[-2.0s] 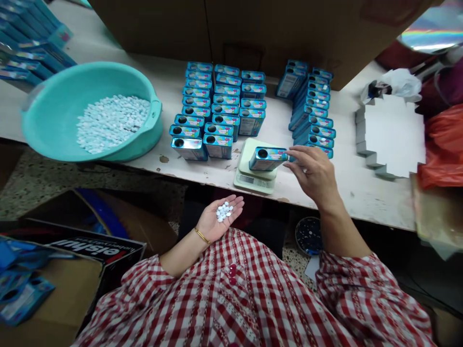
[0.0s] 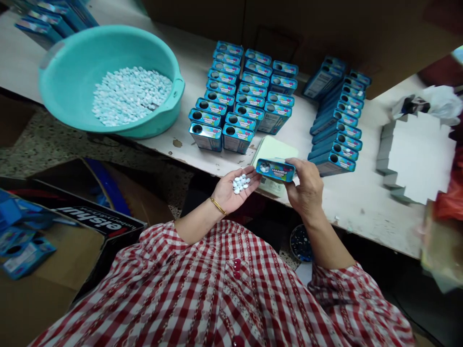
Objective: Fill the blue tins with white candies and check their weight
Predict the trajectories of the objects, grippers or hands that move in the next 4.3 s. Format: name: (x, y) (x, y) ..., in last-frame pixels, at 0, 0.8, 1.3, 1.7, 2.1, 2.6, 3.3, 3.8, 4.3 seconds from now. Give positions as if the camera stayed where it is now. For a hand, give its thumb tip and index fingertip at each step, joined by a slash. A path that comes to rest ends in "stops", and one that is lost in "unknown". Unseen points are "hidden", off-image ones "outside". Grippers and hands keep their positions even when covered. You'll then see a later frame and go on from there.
blue candy tin: (275, 172) (290, 159) (291, 160) (291, 160) (291, 160) (300, 161) (234, 150) stops
blue candy tin: (336, 164) (336, 164) (336, 164) (336, 164) (336, 164) (336, 164) (338, 167) (325, 167) (310, 167)
handful of white candies: (241, 183) (235, 187) (220, 178) (239, 172) (234, 179) (228, 188) (223, 180) (235, 193) (246, 204)
pale green digital scale: (273, 166) (273, 166) (273, 166) (273, 169) (287, 173) stops
left hand: (242, 171)/(253, 165) (236, 176)/(245, 170) (226, 169)/(230, 169) (248, 163)/(247, 167) (267, 169)/(263, 176) (234, 178)/(238, 178) (229, 171)/(234, 170) (240, 183)/(247, 184) (250, 191)/(260, 190)
right hand: (290, 179)/(285, 162) (287, 166)/(297, 155) (303, 188)/(306, 180) (288, 195)/(291, 183) (299, 200)/(301, 189) (303, 167)/(304, 149) (334, 171)/(337, 162) (335, 171)/(330, 167) (264, 208)/(256, 196)

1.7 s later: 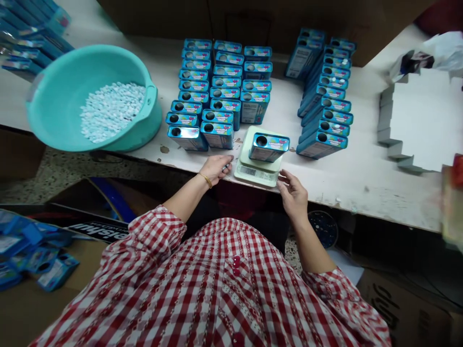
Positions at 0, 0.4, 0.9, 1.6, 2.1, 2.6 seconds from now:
blue candy tin: (269, 147) (269, 147) (283, 146) (215, 146) stops
blue candy tin: (325, 144) (325, 144) (325, 144) (327, 145) (309, 147) (292, 150)
handful of white candies: (226, 168) (222, 176) (217, 186) (211, 178) (224, 189) (236, 199)
pale green digital scale: (260, 159) (276, 161) stops
left hand: (234, 158)/(234, 161) (255, 160)/(251, 167) (222, 175)/(226, 174) (215, 168)/(220, 167) (228, 178)/(233, 178) (239, 185)/(248, 183)
right hand: (278, 183)/(281, 171) (292, 186)/(293, 175) (286, 152)/(283, 132) (322, 150)/(325, 140) (318, 150)/(314, 146) (252, 199)/(243, 189)

